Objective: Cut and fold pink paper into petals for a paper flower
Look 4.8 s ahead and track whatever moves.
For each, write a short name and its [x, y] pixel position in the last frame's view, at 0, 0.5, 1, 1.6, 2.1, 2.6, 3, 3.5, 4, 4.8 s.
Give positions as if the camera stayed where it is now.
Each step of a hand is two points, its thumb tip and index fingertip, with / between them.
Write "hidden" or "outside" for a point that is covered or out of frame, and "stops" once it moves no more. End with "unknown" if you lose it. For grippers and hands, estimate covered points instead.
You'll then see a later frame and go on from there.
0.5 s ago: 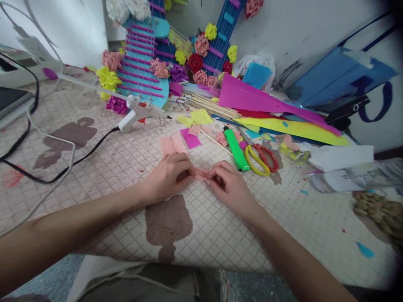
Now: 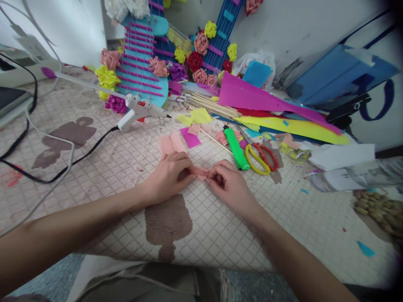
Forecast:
right hand: [210, 179]/[210, 183] [211, 178]/[211, 182] [213, 179]/[208, 179] [210, 176]/[208, 175] [209, 180]/[204, 177] [206, 180]/[209, 180] [209, 179]/[210, 183] [210, 178]/[209, 180] [210, 179]/[203, 176] [209, 178]/[204, 180]

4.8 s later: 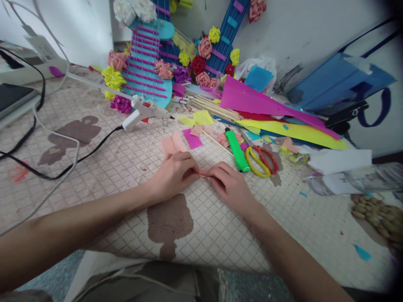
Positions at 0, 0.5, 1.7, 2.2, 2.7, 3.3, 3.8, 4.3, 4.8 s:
pink paper petal piece: [203, 173] [205, 173] [202, 172] [206, 169] [201, 169] [200, 166] [201, 162] [207, 169] [208, 161]
left hand: [198, 175]/[196, 175] [200, 172]/[198, 171] [195, 167]/[195, 168] [204, 170]/[202, 169] [199, 166]/[199, 169] [204, 171]/[200, 169] [196, 154]/[199, 163] [201, 165]/[198, 170] [201, 156]/[197, 160]
right hand: [211, 178]/[205, 180] [210, 176]/[209, 178] [212, 171]/[213, 173] [210, 171]/[211, 173] [208, 170]/[203, 172] [209, 168]/[210, 172] [211, 165]/[212, 171] [209, 166]/[208, 174] [220, 164]/[220, 168]

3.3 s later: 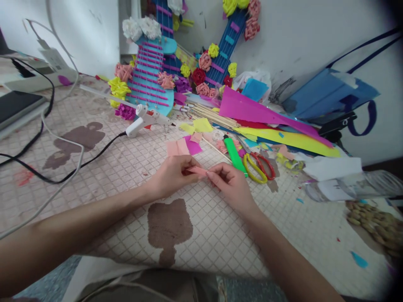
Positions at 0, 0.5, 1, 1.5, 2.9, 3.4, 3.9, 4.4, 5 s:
pink paper petal piece: [200, 172] [201, 168] [206, 175] [207, 166] [228, 141] [222, 144] hidden hidden hidden
green lighter: [234, 155] [234, 155] [234, 155] [234, 155] [247, 144] [235, 150] [234, 156] stops
left hand: [203, 176]/[200, 174] [196, 160]/[199, 168] [201, 170]/[198, 175] [200, 162]/[197, 166] [224, 142]/[223, 144] [207, 131]/[207, 132] [171, 151]/[175, 152] [181, 170]/[187, 156] [178, 155]/[178, 155]
right hand: [208, 174]/[209, 177] [210, 171]/[211, 176] [209, 171]/[208, 179] [218, 169]/[219, 173] [245, 154]/[251, 146] [236, 156]/[239, 150] [198, 163]/[187, 161] [199, 157]/[188, 154] [204, 180]/[201, 181]

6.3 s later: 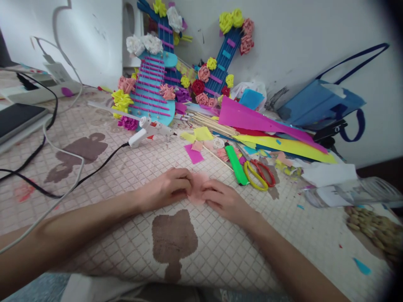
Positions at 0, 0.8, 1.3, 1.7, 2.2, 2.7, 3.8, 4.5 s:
left hand: [190, 191]/[192, 197] [196, 192]/[195, 196] [196, 190]/[194, 194] [197, 190]/[193, 194] [195, 191]/[192, 194] [195, 192]/[192, 194] [194, 193]/[195, 194] [196, 203]/[194, 192]
right hand: [206, 199]/[200, 203] [204, 194]/[204, 198] [203, 194]/[206, 197] [204, 193]/[205, 196] [204, 193]/[204, 196] [205, 193]/[204, 194] [201, 201]/[204, 197] [197, 197]/[203, 195]

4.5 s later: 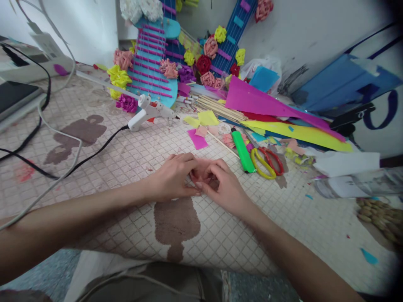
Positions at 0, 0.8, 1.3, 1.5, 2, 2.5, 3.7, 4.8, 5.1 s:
pink paper square: [201, 171] [203, 172] [205, 174] [201, 174] [206, 157] [205, 175] [203, 172] stops
left hand: [199, 190]/[197, 178] [199, 180]/[200, 183] [195, 180]/[198, 176] [198, 178]/[201, 168] [202, 173]/[201, 147] [197, 177]/[194, 175] [191, 176]/[194, 177] [198, 172]/[196, 177] [196, 171]/[195, 177]
right hand: [199, 183]/[206, 181] [202, 186]/[206, 182] [214, 171]/[213, 165] [206, 165]/[208, 153] [219, 155]/[222, 159] [213, 164]/[217, 151] [217, 181]/[211, 181] [209, 176]/[207, 179] [211, 179]/[206, 178]

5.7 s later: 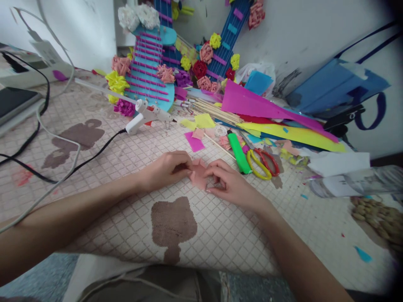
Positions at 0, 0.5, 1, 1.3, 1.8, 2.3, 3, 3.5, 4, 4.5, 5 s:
left hand: [189, 172]/[192, 174] [188, 168]/[191, 171] [189, 171]/[192, 174] [190, 172]/[193, 178] [195, 173]/[193, 178] [194, 173]/[192, 177] [192, 173]/[192, 178] [191, 175]/[192, 177] [203, 170]/[197, 171] [199, 166]/[193, 169] [198, 169]/[191, 171]
right hand: [211, 189]/[203, 180] [207, 196]/[201, 179] [207, 179]/[204, 180] [203, 178]/[203, 181] [202, 178]/[204, 179] [202, 178]/[204, 180] [202, 178]/[203, 180] [205, 177]/[207, 179] [210, 165]/[213, 170] [208, 166]/[212, 170] [205, 169]/[207, 170]

